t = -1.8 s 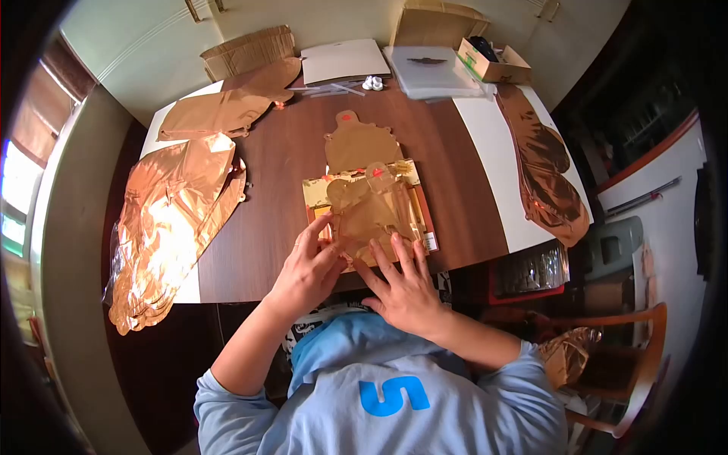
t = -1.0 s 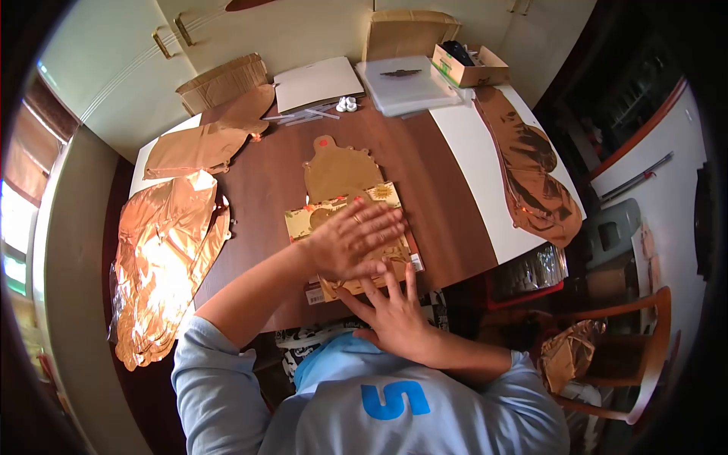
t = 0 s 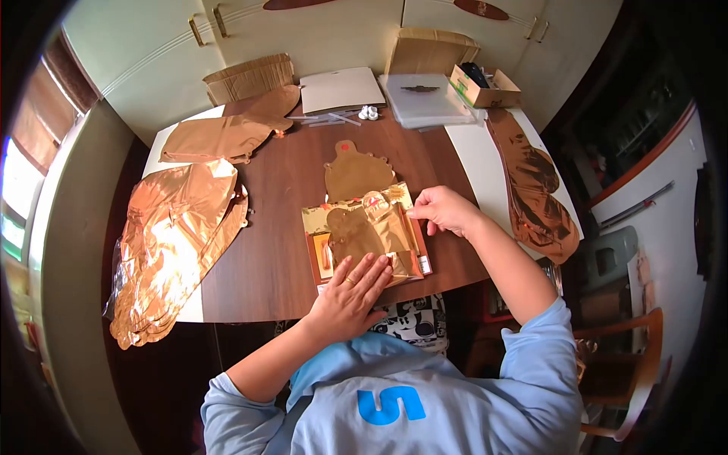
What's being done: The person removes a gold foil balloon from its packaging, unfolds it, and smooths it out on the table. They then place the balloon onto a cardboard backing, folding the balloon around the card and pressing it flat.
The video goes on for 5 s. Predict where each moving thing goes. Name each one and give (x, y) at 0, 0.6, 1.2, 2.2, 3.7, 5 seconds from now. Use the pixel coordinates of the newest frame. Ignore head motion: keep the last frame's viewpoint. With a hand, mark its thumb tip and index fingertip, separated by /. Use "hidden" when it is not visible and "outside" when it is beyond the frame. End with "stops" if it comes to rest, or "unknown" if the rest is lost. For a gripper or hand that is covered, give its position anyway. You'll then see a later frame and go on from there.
gold foil balloon bundle: (375, 240) (384, 275) (373, 193) (374, 235) (386, 234) (384, 243)
printed FALL card with plain grey back: (409, 232) (385, 200) (389, 255) (417, 260) stops
right hand: (406, 211)/(415, 216) (444, 189)/(446, 190) (401, 189)/(411, 188) (412, 248)/(407, 240) (420, 215)/(419, 203) (405, 265)/(402, 219)

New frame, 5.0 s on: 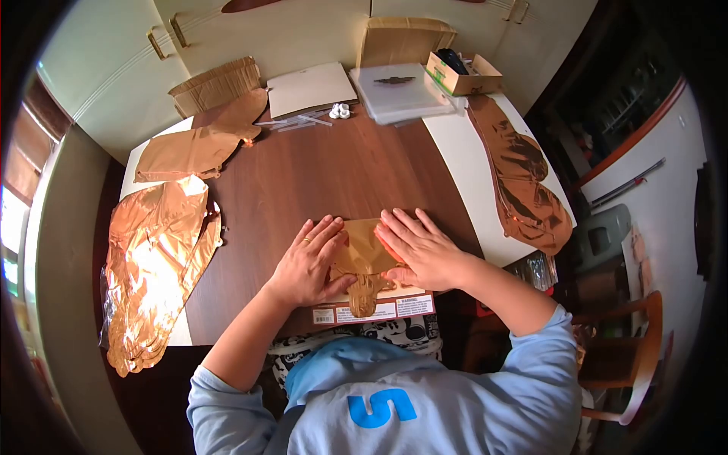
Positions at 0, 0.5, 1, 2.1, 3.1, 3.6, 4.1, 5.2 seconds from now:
gold foil balloon bundle: (363, 253) (370, 264) (383, 284) (384, 270) (367, 259) (348, 259) (348, 268) (346, 266)
printed FALL card with plain grey back: (392, 300) (392, 300) (372, 357) (399, 325) (390, 306) (390, 306) (373, 314) (372, 311)
left hand: (353, 280)/(343, 231) (365, 295)/(357, 242) (369, 330)/(363, 280) (343, 260)/(342, 231) (368, 326)/(370, 297) (360, 323)/(362, 296) (320, 317)/(315, 305) (318, 288)/(284, 265)
right hand: (387, 274)/(381, 225) (394, 281)/(381, 233) (394, 335)/(381, 312) (429, 304)/(433, 296) (415, 249)/(417, 250) (387, 257)/(397, 259) (389, 246)/(395, 250) (393, 253)/(404, 254)

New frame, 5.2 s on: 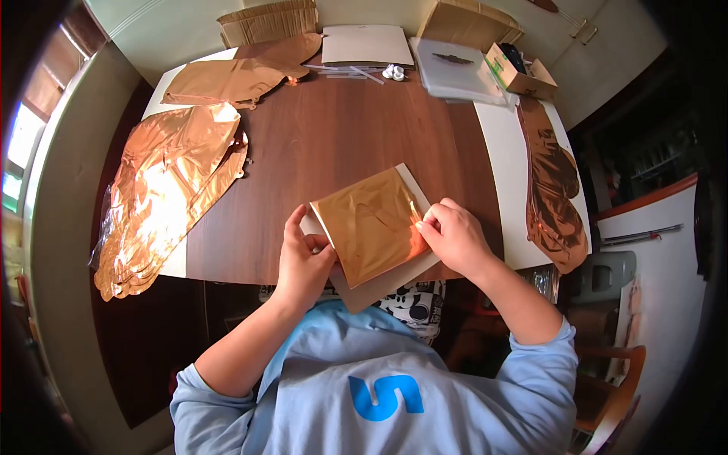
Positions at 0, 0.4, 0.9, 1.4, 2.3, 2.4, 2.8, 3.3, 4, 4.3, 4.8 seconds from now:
gold foil balloon bundle: (370, 226) (371, 225) (367, 225) (365, 226) (364, 227) (364, 227) (361, 225) (359, 225) (356, 224) (354, 223) (345, 222)
printed FALL card with plain grey back: (389, 279) (391, 278) (387, 278) (377, 281) (376, 275) (376, 275) (375, 272) (369, 273) (371, 271) (364, 271) (346, 277)
left hand: (337, 243)/(305, 211) (335, 240)/(306, 210) (332, 239)/(301, 209) (329, 240)/(301, 210) (335, 251)/(308, 210) (335, 251)/(310, 211) (333, 250)/(303, 209) (321, 236)/(295, 209) (322, 240)/(288, 206) (318, 240)/(284, 201) (316, 240)/(280, 199)
right hand: (420, 225)/(431, 229) (424, 216)/(426, 222) (421, 231)/(435, 246) (422, 229)/(425, 240) (416, 198)/(406, 211) (412, 194)/(401, 211) (398, 202)/(401, 212) (397, 202)/(402, 215) (403, 209)/(402, 183) (404, 209)/(399, 186) (383, 238)/(371, 212)

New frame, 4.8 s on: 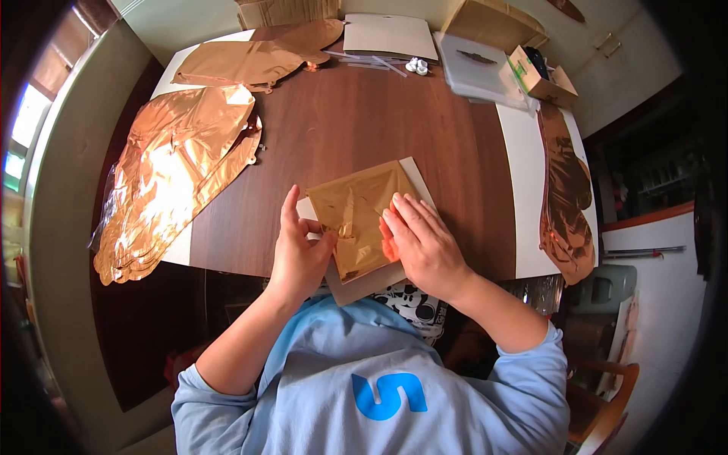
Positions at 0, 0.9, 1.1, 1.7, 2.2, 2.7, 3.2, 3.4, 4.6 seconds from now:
gold foil balloon bundle: (362, 218) (363, 209) (367, 208) (375, 213) (370, 212) (366, 208) (361, 202) (358, 200) (371, 230)
printed FALL card with plain grey back: (370, 283) (423, 260) (423, 260) (423, 260) (423, 260) (423, 260) (423, 260) (423, 260) (398, 276)
left hand: (330, 235)/(293, 190) (376, 299)/(379, 245) (375, 300)/(376, 245) (363, 293)/(353, 233) (348, 275)/(357, 250) (344, 276)/(355, 250) (373, 268)/(389, 239) (369, 267)/(392, 246) (368, 267)/(359, 195)
right hand: (400, 238)/(390, 210) (407, 236)/(402, 208) (383, 277)/(381, 237) (402, 273)/(416, 238) (426, 245)/(424, 235) (418, 225)/(412, 218) (409, 209)/(399, 212) (403, 192)/(388, 189) (416, 286)/(420, 261)

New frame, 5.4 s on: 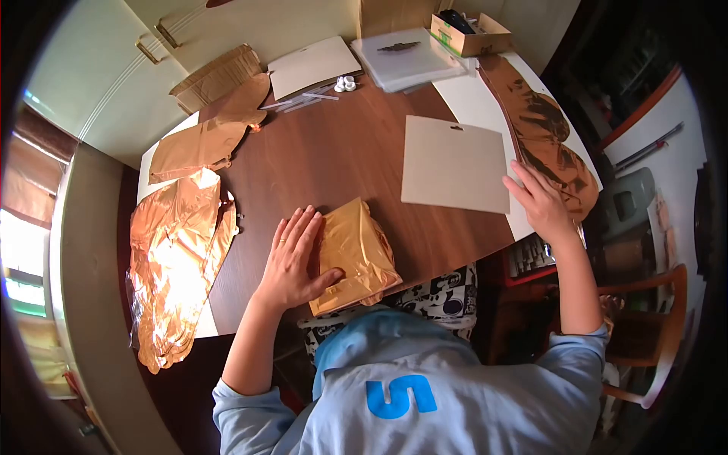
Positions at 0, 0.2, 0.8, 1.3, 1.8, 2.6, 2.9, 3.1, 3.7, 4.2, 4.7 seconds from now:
gold foil balloon bundle: (350, 257) (353, 256) (354, 281) (343, 278) (318, 276) (323, 212) (342, 241) (343, 242) (349, 237) stops
printed FALL card with plain grey back: (455, 165) (447, 150) stops
left hand: (339, 272)/(318, 214) (334, 272)/(313, 217) (329, 252)/(323, 219) (292, 252)/(286, 229) (322, 322)/(282, 278) (274, 239)/(270, 208) (331, 295)/(286, 251) (332, 296)/(288, 245) (321, 272)/(298, 244) (324, 279)/(297, 249) (326, 280)/(296, 250)
right hand: (527, 195)/(514, 182) (477, 246)/(478, 246) (397, 298)/(389, 303) (376, 311)/(398, 277) (355, 280)/(369, 281) (375, 195)/(382, 207) (382, 220)/(385, 234) (377, 224)/(386, 236) (384, 231)/(386, 233) (389, 233)/(386, 230) (394, 248)/(405, 260)

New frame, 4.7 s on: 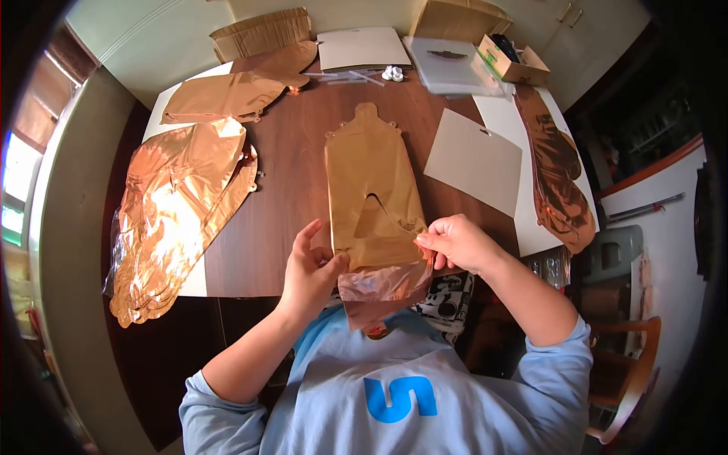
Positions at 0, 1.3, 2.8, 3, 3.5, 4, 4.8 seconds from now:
gold foil balloon bundle: (375, 218) (378, 210) (381, 208) (380, 210) (385, 207) (388, 214) (395, 214)
left hand: (344, 257)/(315, 221) (363, 254)/(357, 209) (361, 228)/(338, 184) (355, 235)/(340, 194) (347, 243)/(334, 203) (354, 240)/(327, 196) (363, 238)/(327, 189)
right hand: (418, 238)/(424, 252) (418, 196)/(414, 177) (438, 287)/(452, 285) (430, 248)/(442, 241) (441, 227)/(442, 223) (442, 233)/(434, 239) (444, 245)/(448, 246)

